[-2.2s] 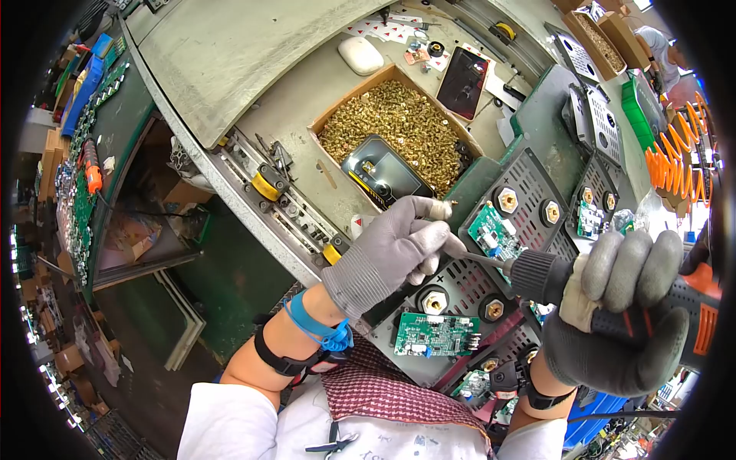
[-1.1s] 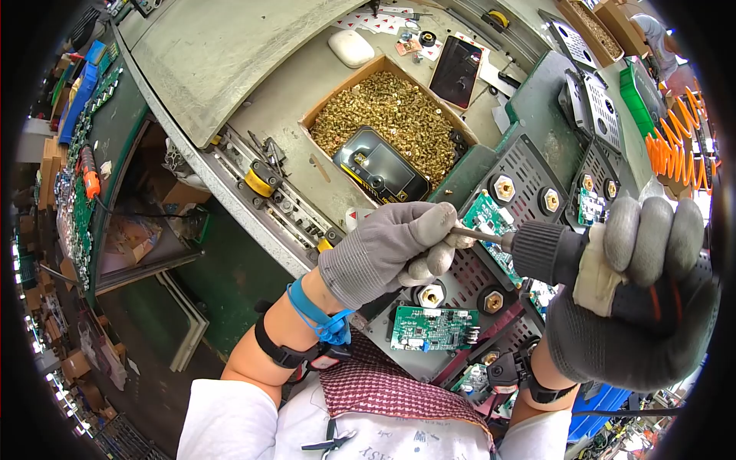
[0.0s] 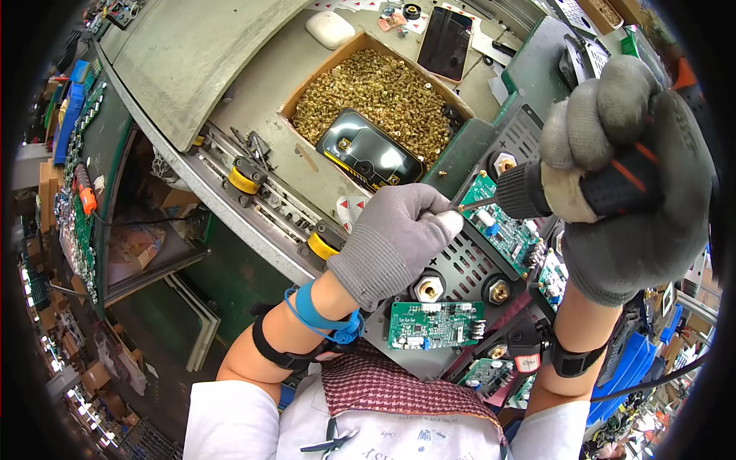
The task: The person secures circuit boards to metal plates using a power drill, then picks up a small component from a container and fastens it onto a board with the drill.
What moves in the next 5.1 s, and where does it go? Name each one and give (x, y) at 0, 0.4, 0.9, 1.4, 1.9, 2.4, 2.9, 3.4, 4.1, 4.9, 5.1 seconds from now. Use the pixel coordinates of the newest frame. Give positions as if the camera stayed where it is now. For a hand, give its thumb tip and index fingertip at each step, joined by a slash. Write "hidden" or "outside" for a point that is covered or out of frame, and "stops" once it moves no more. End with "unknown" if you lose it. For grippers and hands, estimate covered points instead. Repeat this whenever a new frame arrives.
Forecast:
black and orange power drill: (604, 187) (642, 246) (662, 369) outside outside outside (550, 458) (541, 435) (530, 422) (519, 447) (512, 456)
green circuit board: (436, 325) (436, 325) (436, 325) (436, 325) (436, 325) (436, 325) (460, 328) (431, 360) (428, 357) (427, 354) (414, 333)
black slotted metal plate: (453, 294) (453, 294) (453, 294) (453, 294) (453, 294) (453, 294) (453, 294) (453, 309) (451, 304) stops
left hand: (459, 219)/(449, 225) (440, 227)/(430, 216) (443, 183)/(437, 166) (420, 392)/(441, 387) (416, 401)/(427, 409) (427, 394)/(441, 405) (429, 349)/(446, 301) (404, 370)/(449, 333) (397, 366)/(442, 330) (400, 364)/(436, 327) (393, 361)/(418, 338)
right hand: (679, 161)/(637, 172) (711, 241)/(683, 207) unknown

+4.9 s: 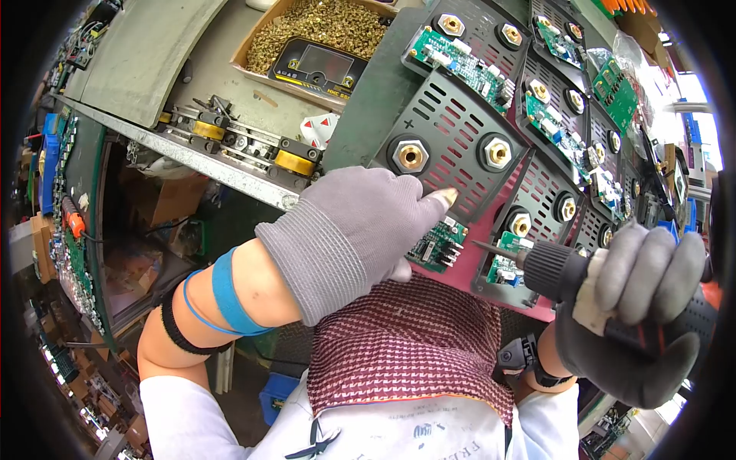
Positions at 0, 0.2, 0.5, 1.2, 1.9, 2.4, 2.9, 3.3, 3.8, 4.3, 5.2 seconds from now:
black and orange power drill: (615, 299) (613, 314) (564, 299) (501, 341) (522, 311) (556, 303) (524, 228) (496, 176) (389, 140) (555, 250) (486, 364)
green circuit board: (435, 244) (410, 220) (410, 220) (410, 220) (410, 220) (410, 220) (410, 220) (404, 223) (400, 215) (374, 219) (374, 219)
black slotted metal plate: (444, 172) (441, 168) (441, 168) (441, 168) (441, 168) (441, 168) (441, 168) (437, 165) (425, 150) (413, 166) (413, 166)
left hand: (404, 263)/(432, 199) (365, 190)/(396, 164) (289, 223)/(319, 202) (303, 207)/(351, 250) (307, 196)/(359, 243) (315, 187)/(369, 257) (315, 220)/(340, 251) (370, 222)/(359, 206) (389, 220)/(362, 208) (316, 215)/(328, 202) (292, 236)/(337, 266)
right hand: (684, 343)/(660, 299) (678, 371)/(659, 318) unknown

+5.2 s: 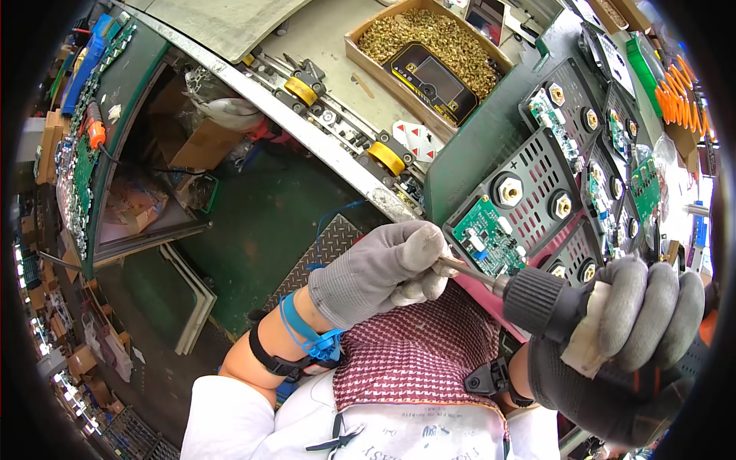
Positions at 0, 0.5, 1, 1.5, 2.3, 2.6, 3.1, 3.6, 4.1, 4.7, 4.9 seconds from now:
black and orange power drill: (609, 331) (605, 311) (588, 282) (603, 304) (613, 385) (607, 380) (611, 382) (614, 366) (600, 356) (612, 378) (622, 401)
left hand: (431, 232)/(446, 270) (442, 238)/(442, 266) (476, 250)/(446, 253) (467, 257)/(442, 249) (503, 300)/(494, 318) (505, 288)/(504, 317) (507, 294)/(512, 318) (491, 309)/(472, 326) (491, 290)/(474, 309) (485, 315)/(473, 313) (523, 340)/(524, 336)
right hand: (665, 382)/(673, 306) (680, 323)/(655, 292) (674, 293)/(634, 281) (669, 355)/(643, 322) (649, 401)/(657, 360) (660, 379)/(651, 365) (648, 417)/(643, 387) (651, 392)/(635, 368) (632, 385)/(615, 359) (639, 398)/(635, 373) (651, 411)/(658, 382)

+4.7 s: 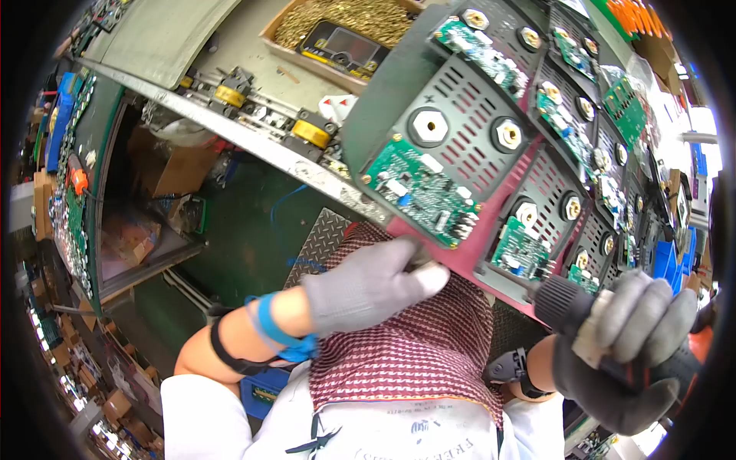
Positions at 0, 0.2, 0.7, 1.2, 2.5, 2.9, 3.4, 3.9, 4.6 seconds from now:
black and orange power drill: (615, 339) (641, 364) (671, 358) (678, 343) (665, 326) (657, 315) (637, 315) (631, 310) (644, 325)
green circuit board: (521, 251) (521, 251) (521, 251) (521, 251) (537, 259) (532, 263) (526, 279) (529, 279) (518, 265)
left hand: (437, 275)/(430, 276) (479, 298)/(490, 294) (564, 256)/(572, 262) (573, 261)/(560, 288) (530, 295)/(554, 237) (525, 282)/(554, 234) (514, 299)/(540, 252) (513, 296)/(542, 251) (542, 268)/(545, 239)
right hand: (658, 367)/(649, 328) (680, 373)/(685, 333) (685, 314)/(696, 319) (689, 294)/(699, 295) unknown

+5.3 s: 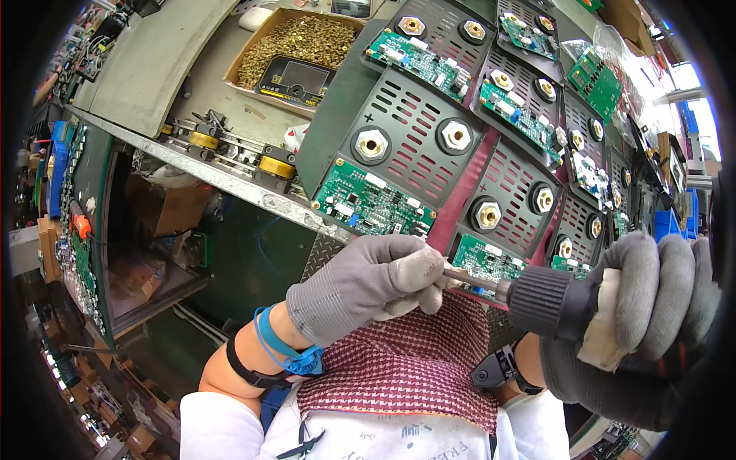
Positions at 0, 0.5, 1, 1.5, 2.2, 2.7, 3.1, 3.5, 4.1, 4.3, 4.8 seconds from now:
black and orange power drill: (621, 322) (614, 329) (619, 319) (616, 322) (595, 267) (583, 256) (570, 265) (568, 336) (559, 350) (564, 344) (581, 335)
left hand: (435, 243)/(439, 283) (425, 229)/(449, 282) (432, 235)/(454, 280) (441, 232)/(454, 295) (467, 283)/(438, 293) (468, 281)/(442, 284) (466, 281)/(437, 282) (408, 301)/(428, 302) (414, 299)/(418, 284) (407, 271)/(420, 302) (417, 256)/(443, 267)
right hand: (688, 313)/(675, 338) (680, 355)/(680, 326) (640, 272)/(648, 262) (624, 289)/(645, 280) (666, 273)/(638, 260) (664, 254)/(628, 248) (662, 281)/(632, 260) (636, 389)/(623, 342) (626, 402)/(622, 353) (642, 388)/(635, 339) (652, 371)/(644, 325)

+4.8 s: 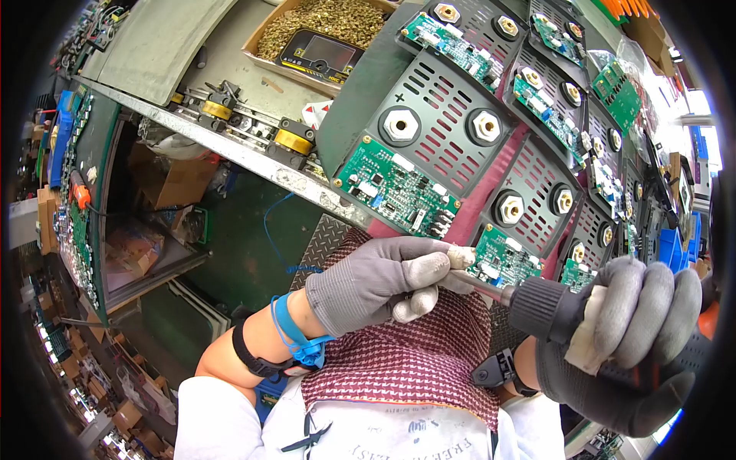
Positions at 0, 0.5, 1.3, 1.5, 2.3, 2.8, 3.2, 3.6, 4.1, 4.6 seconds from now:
black and orange power drill: (607, 336) (601, 337) (610, 325) (598, 315) (598, 336) (627, 375) (622, 383) (617, 383) (616, 354) (616, 354)
green circuit board: (505, 259) (505, 259) (505, 259) (502, 257) (503, 261) (507, 264) (507, 264) (507, 264) (489, 259) (492, 257)
left hand: (443, 245)/(465, 259) (447, 238)/(455, 285) (454, 285)/(449, 297) (472, 288)/(458, 283) (469, 288)/(457, 280) (505, 328)/(506, 334) (526, 299)/(514, 329) (525, 308)/(517, 335) (514, 307)/(498, 321) (515, 301)/(501, 326)
right hand: (670, 372)/(663, 330) (673, 367)/(662, 335) (671, 360)/(648, 322) (671, 338)/(642, 310) (642, 381)/(660, 342) (661, 407)/(658, 380) (650, 422)/(648, 399) (653, 413)/(650, 389) (650, 376)/(636, 353) (641, 390)/(635, 358)

